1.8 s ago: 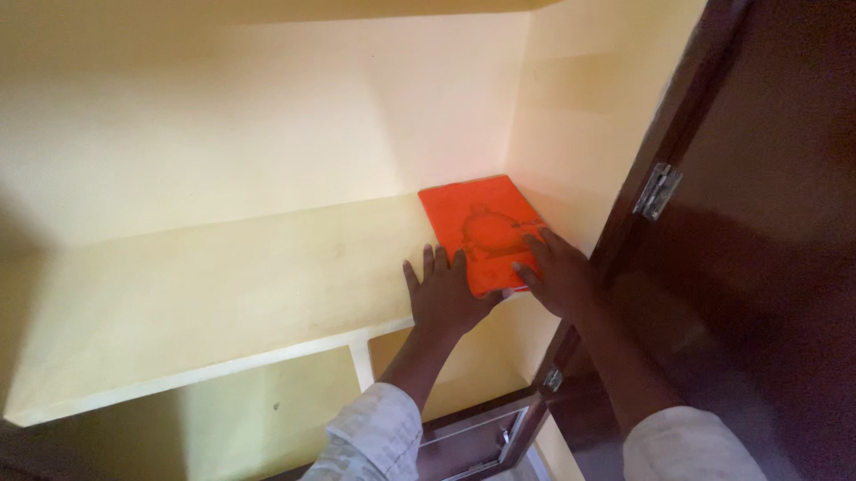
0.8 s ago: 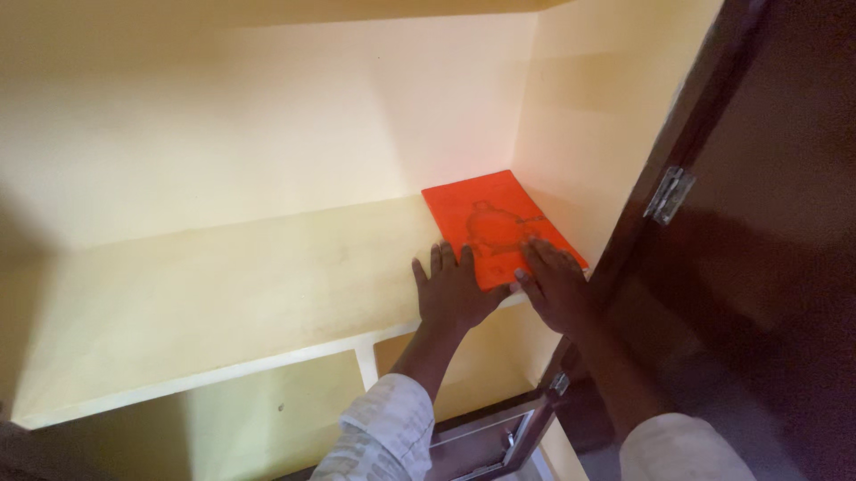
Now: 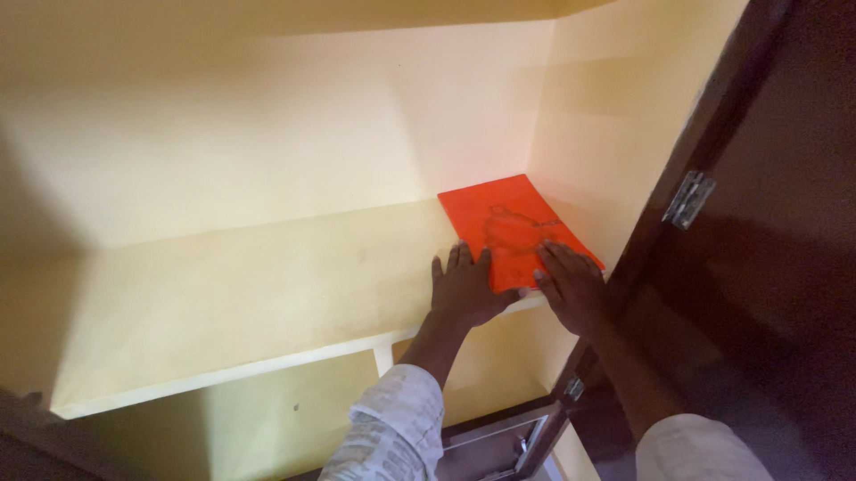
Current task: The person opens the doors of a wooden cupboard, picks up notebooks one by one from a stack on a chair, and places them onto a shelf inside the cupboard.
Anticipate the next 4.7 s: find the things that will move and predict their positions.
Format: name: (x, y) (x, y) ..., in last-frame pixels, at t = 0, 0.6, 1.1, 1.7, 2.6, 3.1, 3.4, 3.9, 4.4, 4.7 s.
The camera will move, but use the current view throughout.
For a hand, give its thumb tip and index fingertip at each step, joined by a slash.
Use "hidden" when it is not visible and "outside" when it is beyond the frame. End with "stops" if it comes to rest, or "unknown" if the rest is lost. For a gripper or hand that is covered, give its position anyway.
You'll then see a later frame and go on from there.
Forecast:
orange notebook: (515, 228) (521, 245) stops
left hand: (525, 294)/(483, 245) (530, 308)/(490, 255) (531, 382)/(504, 319) (536, 426)/(527, 375) (613, 469)/(586, 408) outside outside outside outside outside
right hand: (539, 275)/(543, 248) (536, 309)/(559, 269) (548, 355)/(577, 313) (577, 419)/(602, 360) (620, 473)/(663, 410) outside outside outside outside outside

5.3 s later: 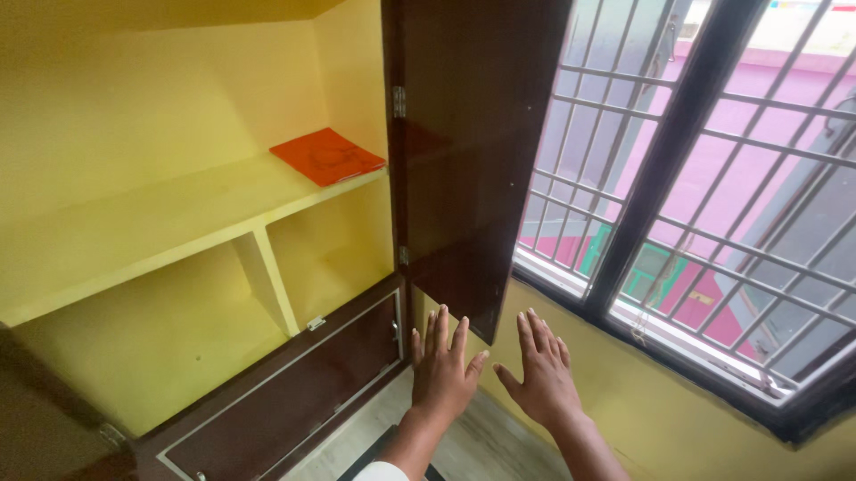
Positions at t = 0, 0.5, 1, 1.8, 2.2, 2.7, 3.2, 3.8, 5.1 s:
left hand: (483, 352)/(462, 316) (540, 397)/(514, 356) (578, 422)/(552, 373) (578, 462)/(564, 405) outside/(607, 451) outside outside outside outside
right hand: (497, 366)/(523, 311) (550, 413)/(573, 355) (580, 427)/(605, 368) (589, 473)/(632, 416) outside outside outside outside outside

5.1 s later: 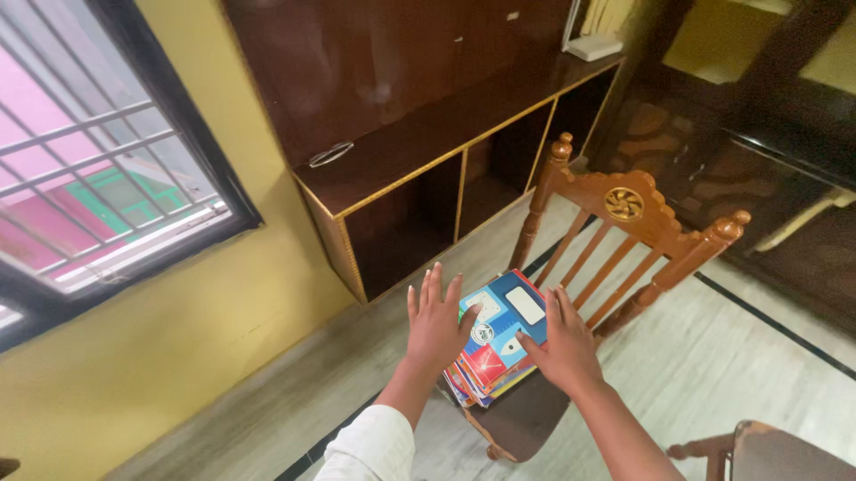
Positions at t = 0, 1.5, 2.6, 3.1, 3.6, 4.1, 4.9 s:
blue notebook with rocket cover: (496, 327) (517, 355) (529, 399) (526, 395) (522, 372) (508, 351) (514, 328)
left hand: (477, 306)/(457, 275) (485, 353)/(475, 328) (487, 387)/(477, 378) (484, 395)/(486, 386) (478, 360)/(481, 351) (456, 342)/(463, 330) (466, 355)/(469, 333)
right hand: (520, 336)/(553, 289) (543, 371)/(543, 374) (555, 422)/(565, 415) (559, 413)/(569, 401) (564, 395)/(566, 383) (551, 379)/(554, 363) (583, 364)/(576, 339)

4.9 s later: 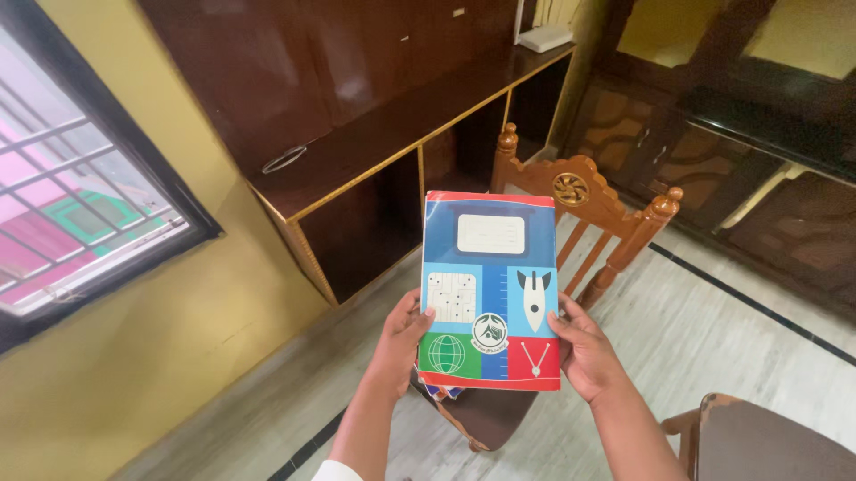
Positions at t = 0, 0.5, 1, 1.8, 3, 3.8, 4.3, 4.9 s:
blue notebook with rocket cover: (490, 290) (493, 307) (467, 329) (338, 428) outside outside outside outside
left hand: (436, 309)/(440, 290) (441, 342)/(435, 317) (416, 380)/(407, 348) outside/(252, 469) outside outside outside outside
right hand: (553, 313)/(547, 292) (558, 320)/(541, 294) (537, 335)/(517, 308) (423, 423)/(407, 378) (332, 447)/(296, 399) outside/(211, 456) outside outside

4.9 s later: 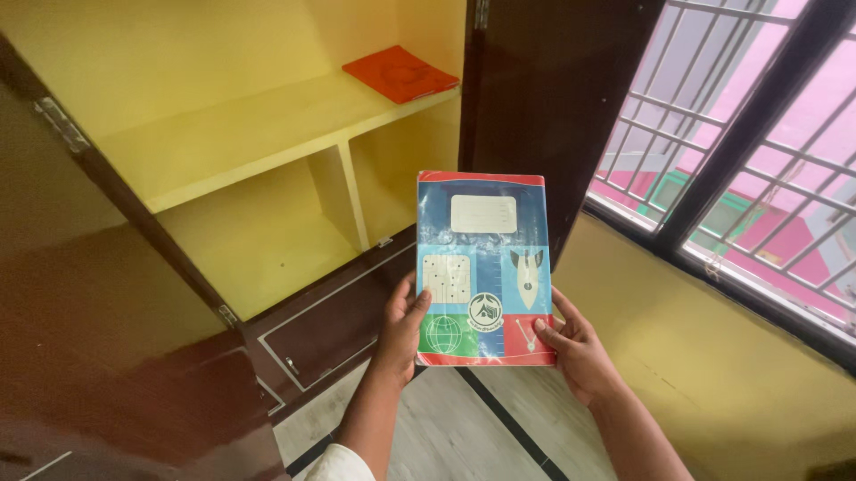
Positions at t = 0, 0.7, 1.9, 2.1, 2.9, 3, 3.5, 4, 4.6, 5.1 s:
blue notebook with rocket cover: (484, 269) (453, 195) (402, 154) (384, 139) (341, 119) (340, 117) (330, 104) (322, 103) stops
left hand: (429, 289)/(429, 268) (414, 216)/(404, 207) (370, 165)/(364, 160) (350, 149)/(346, 144) (320, 123)/(295, 118) (326, 121)/(299, 117) (327, 100)/(292, 100) (319, 111)/(285, 104) (315, 102)/(289, 108) (317, 102)/(287, 106)
right hand: (537, 322)/(543, 288) (504, 226)/(503, 203) (448, 174)/(441, 164) (430, 160)/(424, 151) (385, 118)/(389, 113) (380, 116)/(385, 109) (361, 105)/(366, 92) (355, 115)/(358, 100) (348, 114)/(352, 98) (346, 114)/(349, 98)

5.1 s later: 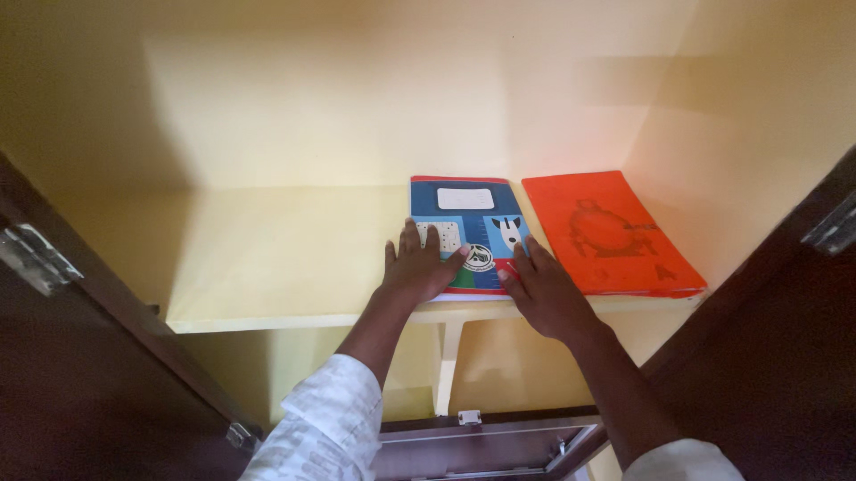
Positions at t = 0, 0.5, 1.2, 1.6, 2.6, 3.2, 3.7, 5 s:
left hand: (468, 247)/(428, 226) (473, 250)/(430, 226) (464, 259)/(429, 231) (467, 309)/(432, 258) (544, 397)/(535, 336) (574, 407)/(550, 347) (567, 448)/(535, 382) outside
right hand: (503, 276)/(521, 246) (501, 276)/(520, 244) (508, 308)/(533, 260) (516, 360)/(546, 304) (567, 379)/(618, 334) (606, 409)/(658, 358) (613, 469)/(666, 403) outside

